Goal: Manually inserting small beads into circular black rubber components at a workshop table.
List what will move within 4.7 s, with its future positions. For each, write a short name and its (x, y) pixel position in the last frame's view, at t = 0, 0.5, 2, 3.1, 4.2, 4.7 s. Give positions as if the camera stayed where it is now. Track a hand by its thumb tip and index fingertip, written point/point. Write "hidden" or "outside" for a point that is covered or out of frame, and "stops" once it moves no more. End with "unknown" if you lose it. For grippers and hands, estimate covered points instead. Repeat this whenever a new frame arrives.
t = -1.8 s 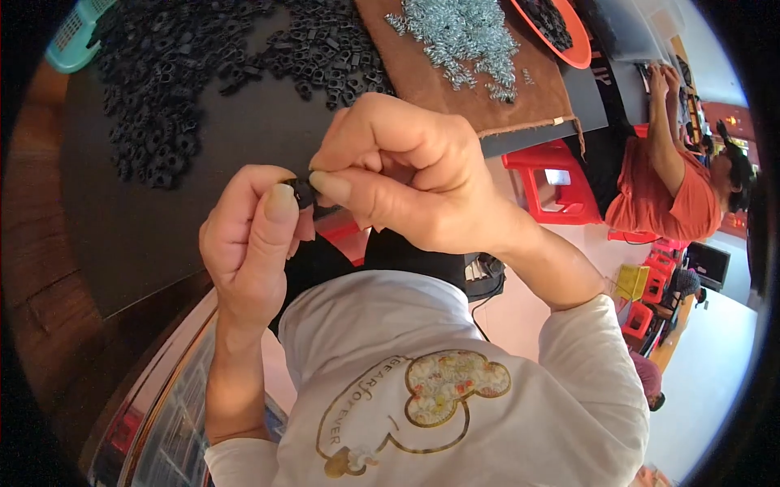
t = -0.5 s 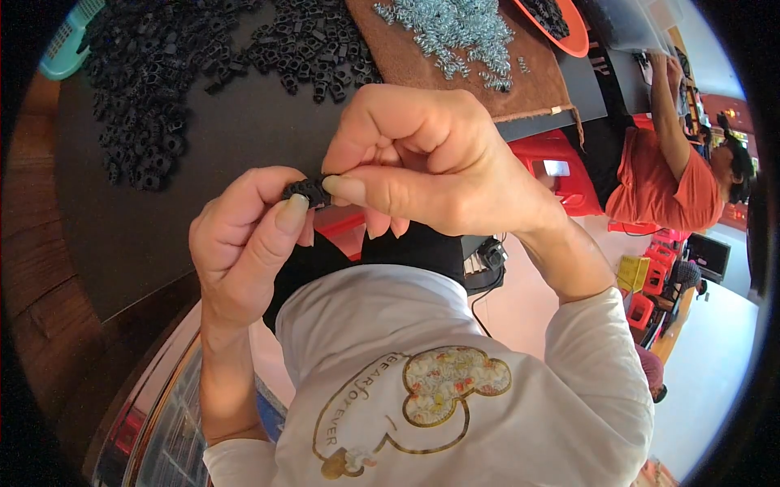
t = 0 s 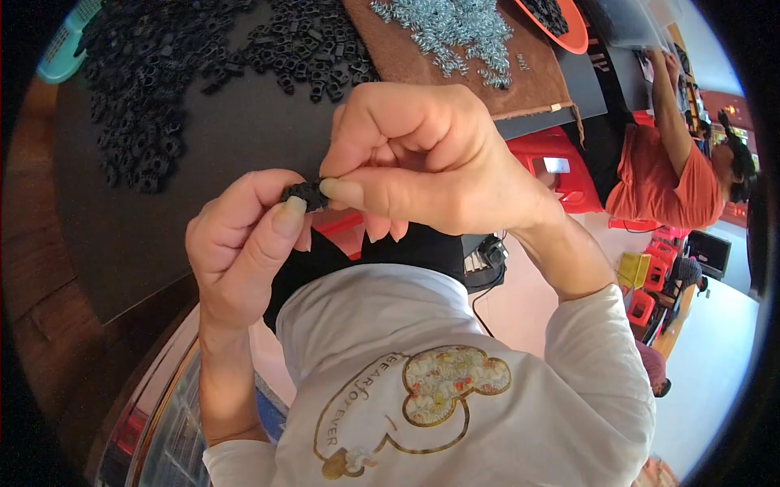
black oval plastic housing: (299, 195) (298, 194) (299, 175) stops
small black plastic insert: (319, 192) (318, 191) (322, 173) (319, 173) (320, 169) (332, 171)
left hand: (291, 206)/(304, 182) (290, 205)/(301, 178) (282, 180)/(307, 173) (291, 190)/(302, 165) (288, 191)/(301, 169) (284, 184)/(305, 173)
right hand: (341, 190)/(348, 190) (335, 195)/(344, 193) (346, 174)/(335, 164) (346, 184)/(353, 178) (345, 166)/(349, 160) (359, 182)/(354, 157)

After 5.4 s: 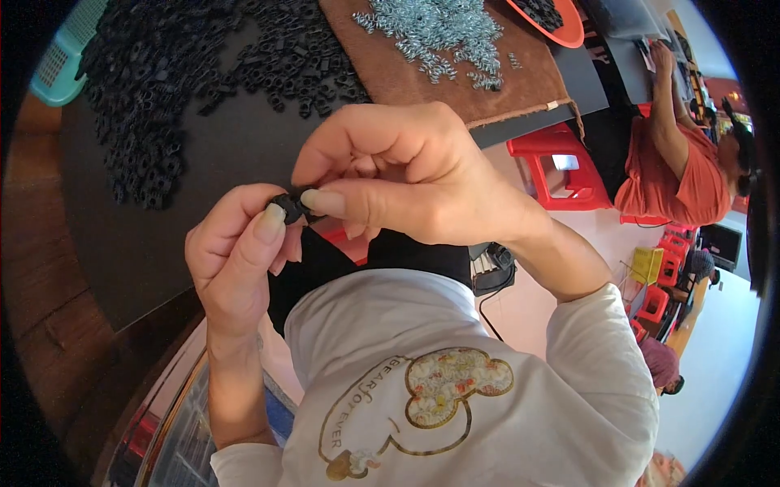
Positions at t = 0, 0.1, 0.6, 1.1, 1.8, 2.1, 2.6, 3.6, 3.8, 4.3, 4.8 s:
black oval plastic housing: (285, 207) (287, 209) (291, 209) (294, 210) (295, 200) (303, 203) (300, 204) (301, 206) (303, 205) (299, 209) (290, 210)
small black plastic insert: (306, 203) (307, 203) (312, 207) (316, 210) (317, 193) (324, 195) (323, 199) (325, 203) (325, 203) (318, 206) (310, 208)
left hand: (267, 211)/(291, 204) (268, 211)/(292, 204) (277, 221)/(291, 198) (280, 215)/(297, 207) (288, 209)/(298, 197) (297, 212)/(305, 196) (295, 210)/(302, 204) (294, 212)/(305, 206) (297, 210)/(307, 206) (292, 216)/(302, 207) (288, 216)/(294, 199)
right hand: (324, 202)/(316, 192) (325, 201)/(313, 192) (327, 204)/(318, 200) (334, 206)/(331, 206) (336, 194)/(343, 191) (339, 199)/(346, 196) (340, 203)/(349, 207) (344, 199)/(341, 208) (342, 201)/(340, 209) (342, 208)/(343, 207) (327, 209)/(341, 203)

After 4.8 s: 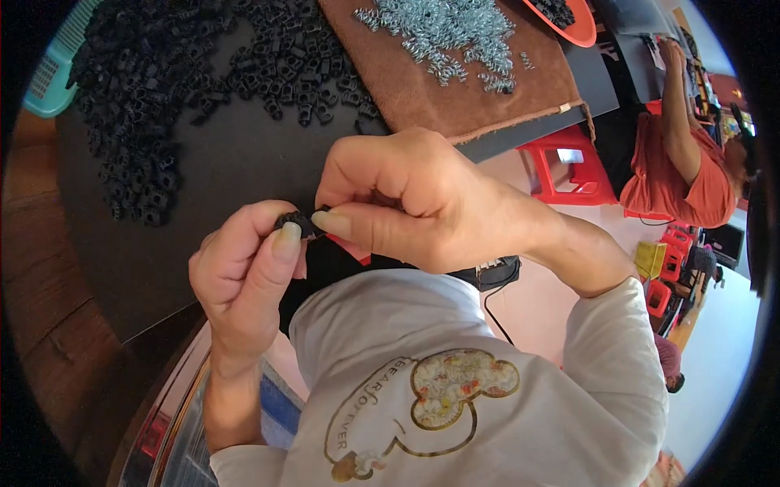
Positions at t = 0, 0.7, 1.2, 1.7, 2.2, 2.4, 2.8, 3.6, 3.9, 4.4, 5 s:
black oval plastic housing: (294, 225) (289, 224) (285, 217) (277, 210) (286, 208) (295, 229) (306, 231) outside hidden hidden hidden
small black plastic insert: (314, 224) (308, 221) (295, 213) hidden hidden hidden hidden hidden hidden hidden hidden
left hand: (292, 233)/(298, 212) (287, 231)/(296, 227) (280, 226)/(296, 217) (272, 220)/(291, 210) (276, 217)/(302, 213) (273, 225)/(306, 223) (288, 222)/(318, 226) (308, 225)/(330, 225) (309, 222)/(334, 220) (322, 227)/(330, 224) (323, 226)/(327, 223)
right hand: (332, 226)/(347, 218) (322, 222)/(332, 214) (318, 218)/(332, 204) (299, 208)/(312, 198) (307, 253)/(314, 198) (311, 247)/(315, 197) (321, 224)/(311, 201) outside (298, 54)/(293, 35) (239, 132)/(226, 109) (235, 116)/(206, 103)

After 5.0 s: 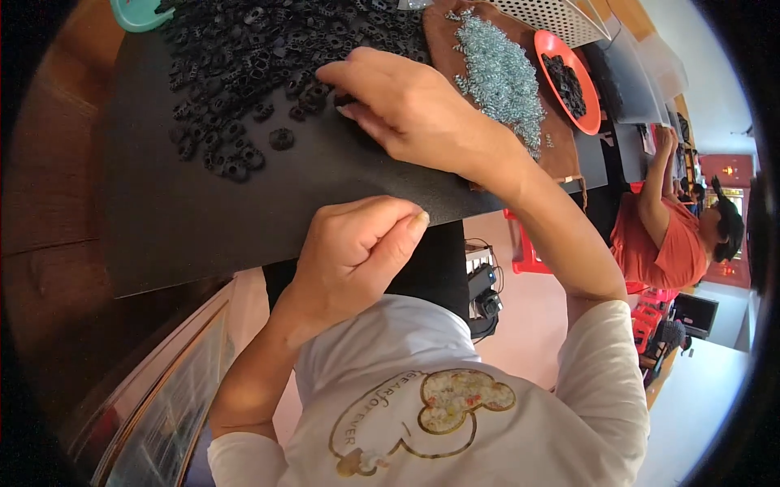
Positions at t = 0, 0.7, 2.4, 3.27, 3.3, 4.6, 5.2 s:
black oval plastic housing: (345, 100) (376, 174) (387, 201) (381, 198) (381, 198) (386, 176) (385, 167)
left hand: (417, 223)/(414, 224) (356, 166)/(382, 166) (375, 193)/(386, 199) (369, 192)/(379, 193) (368, 192)/(379, 193) (369, 169)/(387, 180) (368, 164)/(387, 177)
right hand: (358, 115)/(338, 92) (418, 194)/(410, 135) (527, 151)/(525, 135) (525, 152)/(520, 130) (526, 153)/(521, 129) (516, 103)/(518, 104) (505, 134)/(494, 135)

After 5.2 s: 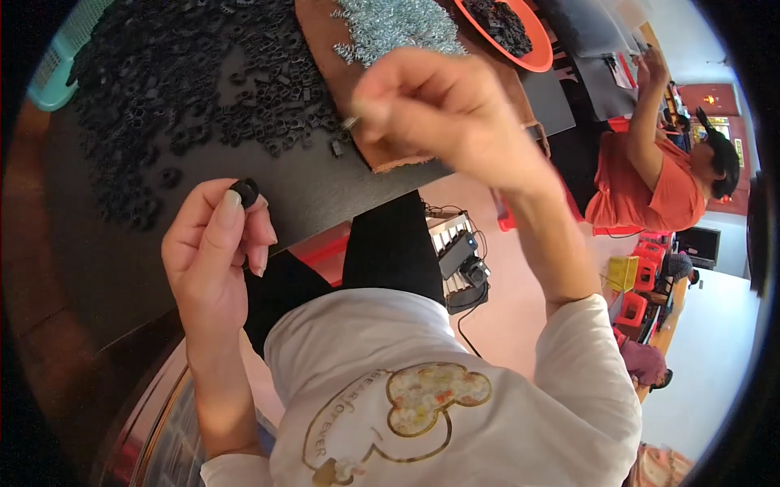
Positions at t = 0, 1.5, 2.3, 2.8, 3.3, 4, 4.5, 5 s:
black oval plastic housing: (245, 191) (249, 221) (246, 222) (226, 215) (227, 196) (253, 215) (257, 221) (269, 220)
small metal spring: (349, 123) (255, 227) (252, 227) (227, 217) hidden hidden hidden hidden
small black plastic insert: hidden hidden hidden hidden (251, 185) (262, 213) (264, 216) hidden
left hand: (222, 197)/(253, 199) (226, 221)/(254, 218) (220, 220)/(252, 221) (196, 211)/(235, 218) (205, 202)/(243, 199) (234, 215)/(262, 209) (241, 221)/(265, 214) (256, 222)/(279, 220)
right hand: (372, 108)/(366, 111) (208, 151)/(187, 144) (184, 155)/(173, 145) (226, 159)/(236, 135) (267, 182)/(266, 175) (277, 214)/(279, 206) (279, 220)/(281, 216) (281, 214)/(295, 209)

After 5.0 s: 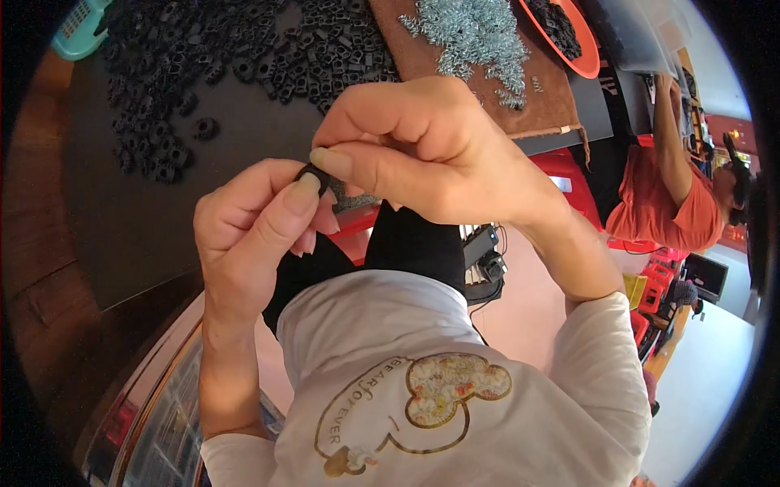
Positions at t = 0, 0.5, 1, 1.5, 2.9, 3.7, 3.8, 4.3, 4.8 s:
black oval plastic housing: (312, 180) (320, 182) (348, 177) (560, 21) hidden hidden hidden hidden hidden
black oval plastic housing: hidden hidden hidden hidden (254, 73) (277, 173) (277, 179) (289, 177) (291, 173)
left hand: (298, 180)/(323, 182) (301, 183)/(329, 187) (315, 179)/(342, 187) (310, 178)/(336, 192) (297, 165)/(330, 178) (242, 163)/(273, 176) (250, 167)/(277, 185) (263, 165)/(293, 181) (260, 166)/(292, 176)
right hand: (334, 171)/(346, 169) (337, 211)/(368, 166) (365, 196)/(401, 154) (562, 27)/(568, 19) (264, 87)/(255, 59) (357, 135)/(356, 104) (445, 86)/(444, 69) (479, 82)/(479, 76) (483, 73)/(473, 51)

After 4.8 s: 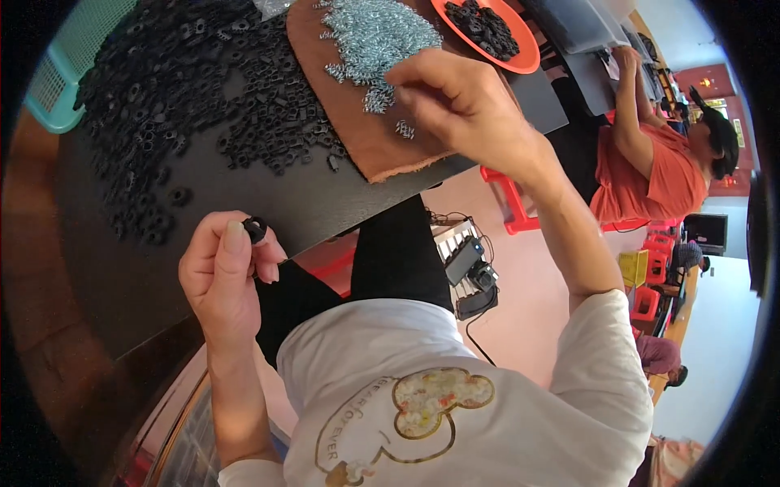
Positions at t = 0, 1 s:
black oval plastic housing: (253, 229) (228, 227)
small metal spring: (394, 89) (224, 222)
left hand: (228, 227)/(256, 231) (198, 223)/(238, 225)
right hand: (407, 105)/(394, 87) (247, 234)/(225, 208)

